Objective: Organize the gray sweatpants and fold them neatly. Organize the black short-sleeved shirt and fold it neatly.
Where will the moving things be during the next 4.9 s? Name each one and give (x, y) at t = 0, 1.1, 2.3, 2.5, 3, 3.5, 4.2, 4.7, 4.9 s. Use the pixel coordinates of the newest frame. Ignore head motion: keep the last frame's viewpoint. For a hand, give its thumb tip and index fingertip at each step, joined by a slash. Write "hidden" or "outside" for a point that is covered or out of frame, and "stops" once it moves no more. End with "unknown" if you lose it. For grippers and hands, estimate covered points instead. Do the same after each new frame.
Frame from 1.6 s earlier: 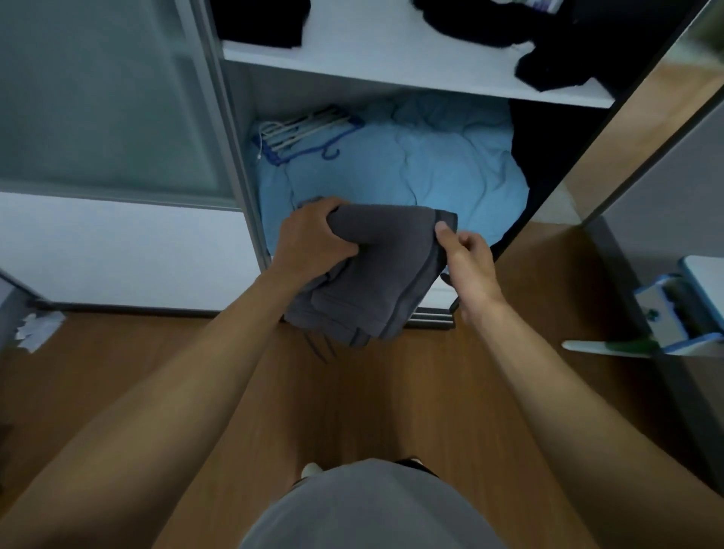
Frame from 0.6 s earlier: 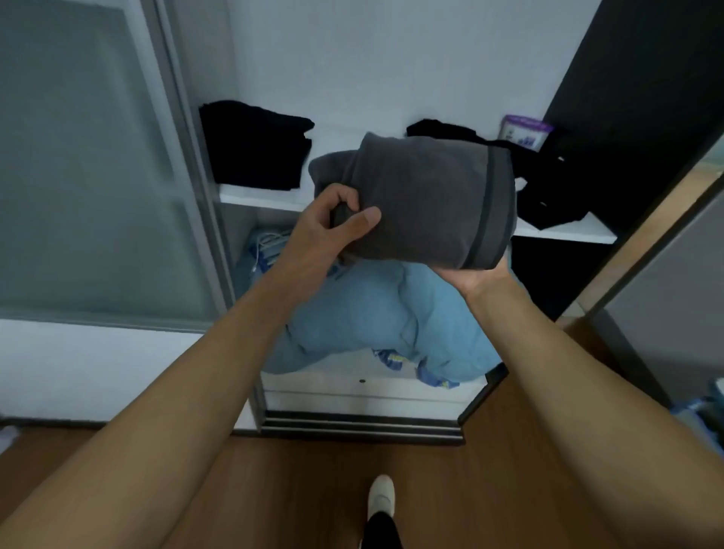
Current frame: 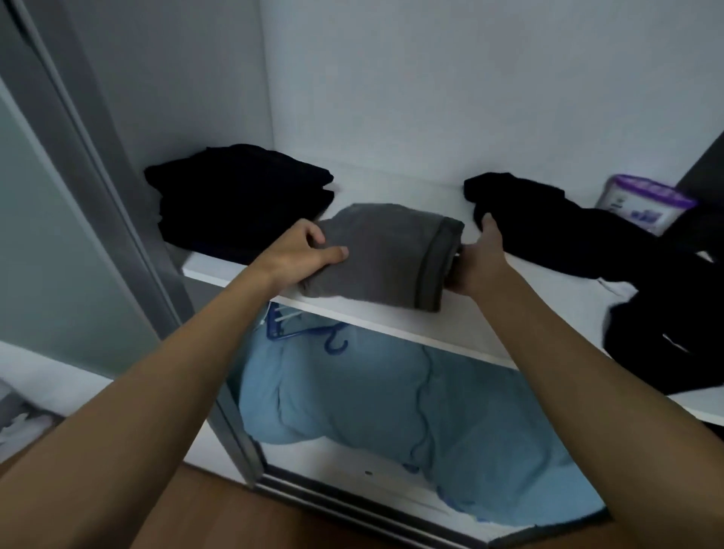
gray sweatpants: (385, 256) (367, 250) (335, 244) stops
black short-sleeved shirt: (588, 249) (588, 249) (597, 249) (603, 253) (560, 300) (544, 370) (400, 505) outside outside
left hand: (349, 246)/(324, 242) (346, 216)/(353, 212) (611, 246)/(593, 276) (608, 225)/(616, 243) (579, 333)/(595, 336) (521, 335)/(533, 331) outside/(415, 547) outside outside
right hand: (481, 206)/(432, 233) (404, 215)/(410, 219) (712, 236)/(696, 238) (614, 316)/(596, 322) (624, 264)/(598, 256) (543, 459)/(536, 450) (461, 545)/(452, 496) outside outside

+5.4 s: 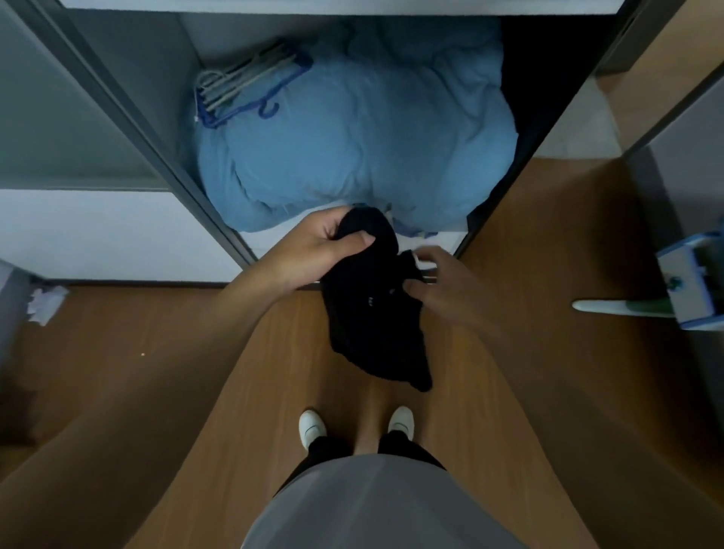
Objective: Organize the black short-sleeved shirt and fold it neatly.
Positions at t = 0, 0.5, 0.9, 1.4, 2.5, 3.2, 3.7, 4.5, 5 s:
black short-sleeved shirt: (373, 306) (318, 312) (352, 328) (362, 345) (352, 330) (347, 319) (348, 344) (325, 350) (334, 360)
left hand: (370, 237)/(376, 236) (325, 296)/(324, 291) (320, 318)/(321, 321) (333, 333)/(348, 316) (288, 289)/(286, 312) (332, 288)/(330, 299) (340, 274)/(346, 296) (350, 296)/(333, 315) (326, 316)/(328, 310)
right hand: (405, 285)/(404, 265) (360, 263)/(345, 267) (371, 268)/(345, 258) (363, 294)/(331, 288) (422, 255)/(416, 285) (398, 287)/(394, 291) (351, 294)/(344, 292) (345, 288)/(351, 293) (342, 287)/(344, 298)

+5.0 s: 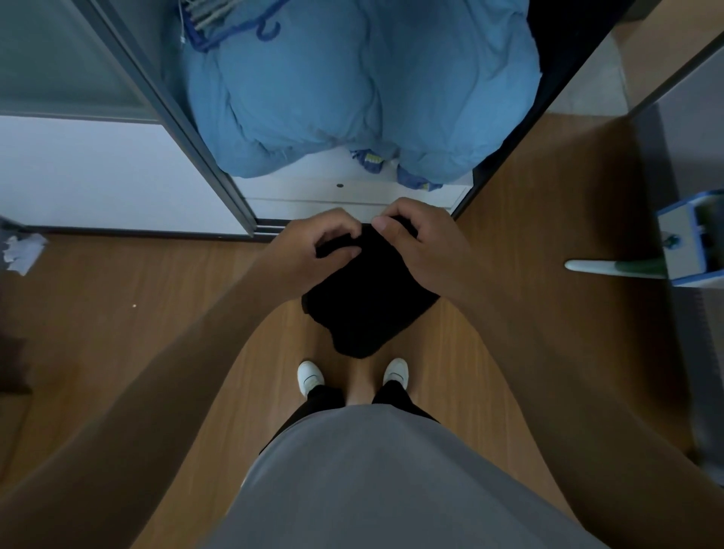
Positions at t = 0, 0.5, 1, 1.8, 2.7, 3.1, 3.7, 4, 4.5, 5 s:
black short-sleeved shirt: (364, 294) (378, 281) (355, 286) (350, 267) (366, 256) (369, 262) (368, 264) (359, 268) (345, 279) (332, 278)
left hand: (354, 250)/(358, 243) (334, 274)/(336, 275) (282, 250)/(300, 255) (277, 224)/(299, 231) (297, 262)/(305, 260) (299, 252)/(314, 236) (321, 271)/(325, 277) (279, 279)/(289, 280) (211, 257)/(227, 245) (226, 244)/(241, 235)
right hand: (375, 217)/(377, 230) (358, 227)/(360, 234) (384, 248)/(371, 242) (335, 232)/(363, 247) (360, 181)/(372, 190) (343, 201)/(329, 205) (359, 200)/(332, 206) (346, 207)/(338, 207) (359, 237)/(342, 238) (337, 248)/(338, 257)

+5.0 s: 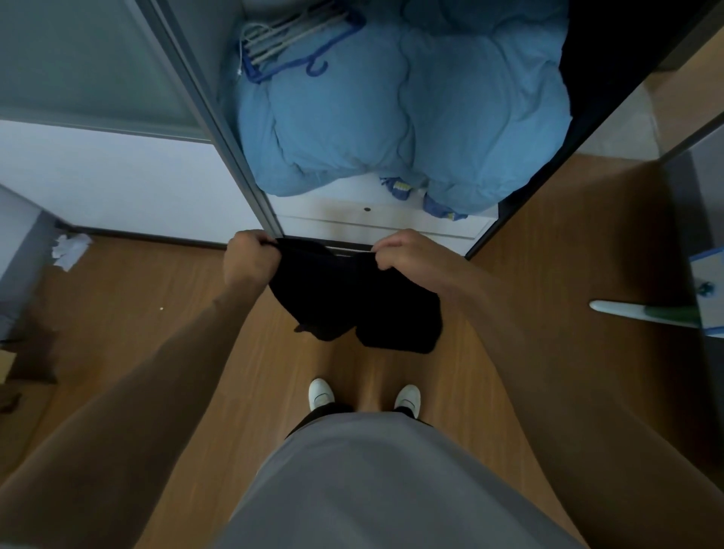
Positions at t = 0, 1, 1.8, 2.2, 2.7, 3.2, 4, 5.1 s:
black short-sleeved shirt: (360, 294) (393, 305) (421, 291) (390, 268) (390, 270) (393, 276) (420, 283) (402, 279)
left hand: (264, 255)/(278, 248) (348, 266)/(358, 261) (400, 254)/(396, 276) (366, 221)/(360, 253) (377, 185)/(385, 205) (376, 204)/(379, 221) (400, 266)/(404, 257) (372, 213)/(390, 222)
right hand: (370, 266)/(369, 275) (358, 261)/(404, 257) (384, 241)/(426, 233) (440, 249)/(441, 253) (439, 244)/(418, 243) (424, 232)/(420, 223) (448, 211)/(440, 219) (450, 252)/(441, 251)

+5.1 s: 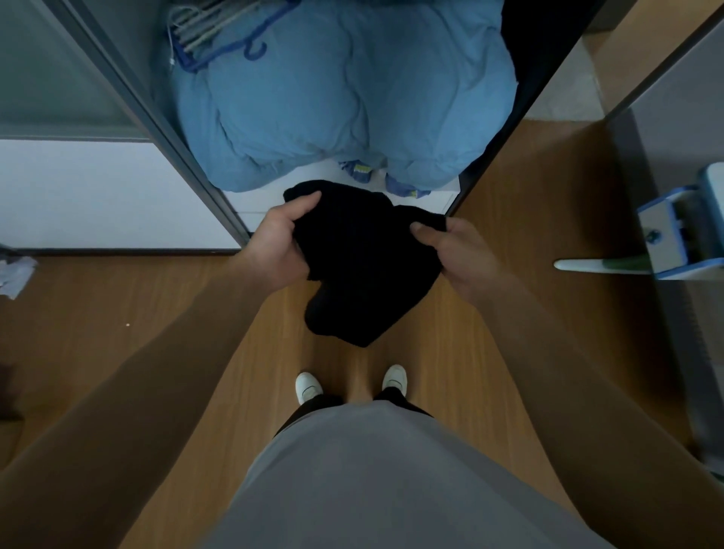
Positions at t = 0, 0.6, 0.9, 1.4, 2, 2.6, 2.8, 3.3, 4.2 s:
black short-sleeved shirt: (364, 260) (354, 275) (349, 273) (369, 265) (364, 248) (367, 249) (373, 266) (347, 236) (283, 186)
left hand: (324, 196)/(344, 204) (316, 221)/(333, 235) (314, 214)/(325, 230) (248, 166)/(294, 183) (327, 216)/(346, 219) (325, 190)/(335, 199) (343, 230)/(348, 222) (317, 173)/(324, 184) (207, 120)/(226, 131)
right hand: (409, 227)/(400, 228) (396, 244)/(393, 216) (388, 259)/(413, 272) (388, 222)/(389, 235) (392, 193)/(369, 203) (400, 198)/(383, 213) (416, 186)/(399, 207) (394, 209)/(383, 210) (337, 131)/(331, 130)

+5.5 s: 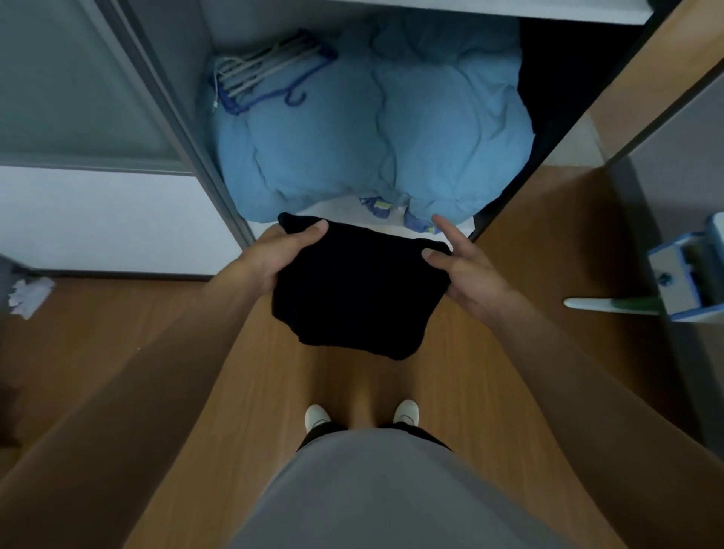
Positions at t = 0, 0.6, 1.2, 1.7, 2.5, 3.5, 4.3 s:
black short-sleeved shirt: (360, 285) (418, 285) (401, 39) outside outside outside outside
left hand: (333, 223)/(320, 231) (396, 233)/(399, 212) (335, 30)/outside outside outside outside outside
right hand: (420, 253)/(426, 220) (475, 257)/(479, 262) outside outside outside outside outside

